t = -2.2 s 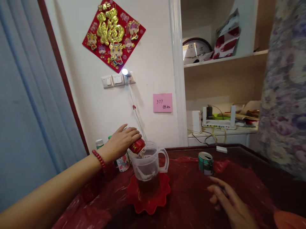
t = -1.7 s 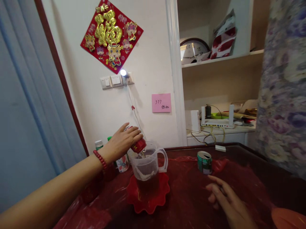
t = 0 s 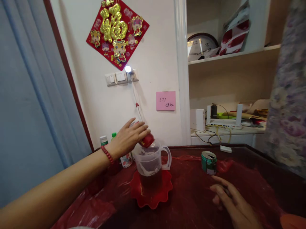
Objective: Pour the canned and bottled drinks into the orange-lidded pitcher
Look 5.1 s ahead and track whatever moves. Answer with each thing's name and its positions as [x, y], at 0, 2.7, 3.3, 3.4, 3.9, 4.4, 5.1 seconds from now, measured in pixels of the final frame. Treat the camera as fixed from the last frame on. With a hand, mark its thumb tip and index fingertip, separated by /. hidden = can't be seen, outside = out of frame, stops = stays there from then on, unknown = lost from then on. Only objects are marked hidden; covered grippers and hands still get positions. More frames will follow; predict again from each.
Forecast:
red drink can: [146, 139] [119, 168] stops
green drink can: [208, 162] [208, 162] [210, 157] [211, 157] [203, 146] [134, 130] [137, 137]
right hand: [219, 185]/[213, 179] [238, 180]/[233, 174] [259, 179]/[244, 173] [258, 179]/[244, 172] [259, 182]/[248, 178] [246, 181]/[239, 181] [242, 181]/[236, 181]

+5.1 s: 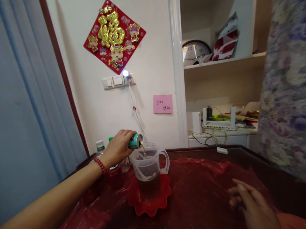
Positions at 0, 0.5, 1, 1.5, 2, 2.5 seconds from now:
green drink can: [134, 141] [133, 139] [135, 138] [138, 139] [141, 141] [143, 141]
left hand: [131, 146]/[138, 135] [128, 143]/[137, 132] [128, 140]/[140, 132] [132, 140]/[146, 136] [136, 142]/[149, 139] [141, 140]/[152, 138]

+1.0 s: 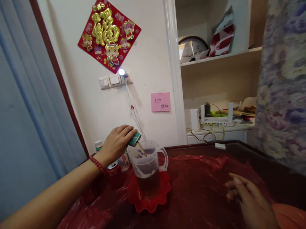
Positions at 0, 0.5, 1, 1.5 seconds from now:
green drink can: [132, 137] [136, 138] [139, 140] [141, 140]
left hand: [126, 139]/[137, 131] [130, 139]/[144, 135] [134, 141]/[147, 138] [139, 139]/[150, 136]

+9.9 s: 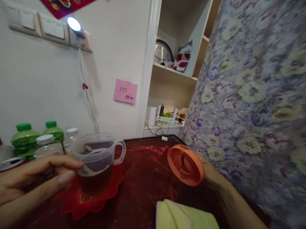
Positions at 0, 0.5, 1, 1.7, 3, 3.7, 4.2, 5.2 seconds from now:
orange pitcher lid: [186, 165] [137, 140] [92, 147] [94, 152] [91, 153] [96, 147] stops
right hand: [183, 160]/[177, 154] [131, 134]/[130, 135] [89, 143]/[83, 146] [91, 150]/[86, 153] [90, 150]/[84, 153] [138, 138]/[138, 140] [143, 165]/[139, 167] [118, 143]/[116, 151]

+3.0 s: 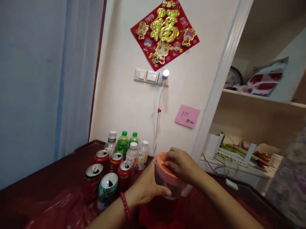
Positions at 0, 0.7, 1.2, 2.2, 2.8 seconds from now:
clear plastic pitcher: [168, 184] [168, 184] [168, 184] [169, 184] [179, 180]
orange pitcher lid: [168, 166] [173, 162] [173, 162] [170, 161] [177, 154]
left hand: [172, 196]/[168, 158] [161, 154]/[148, 136] [171, 161]/[163, 144] [175, 190]/[161, 163] [188, 190]/[172, 155]
right hand: [168, 163]/[164, 164] [223, 172]/[212, 171] [235, 215]/[218, 211] [189, 165]/[183, 172] [203, 157]/[201, 173]

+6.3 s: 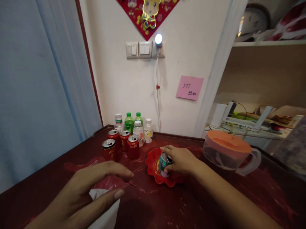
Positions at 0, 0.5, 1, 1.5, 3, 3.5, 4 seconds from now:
green drink can: [165, 165] [169, 159] [167, 160] [167, 157] [167, 152] stops
clear plastic pitcher: [225, 157] [225, 157] [222, 154] [221, 151] [201, 146] hidden hidden
orange pitcher lid: [229, 142] [229, 142] [228, 142] [226, 140] [200, 134] hidden hidden
left hand: [115, 190]/[123, 173] [167, 160]/[170, 134] [169, 170]/[172, 148] [167, 168]/[171, 153] [169, 160]/[168, 146] [170, 162]/[169, 145] [171, 162]/[169, 146]
right hand: [166, 171]/[160, 149] [265, 117]/[255, 121] [259, 141]/[259, 146] [254, 146]/[243, 155] [224, 129]/[227, 140] unknown

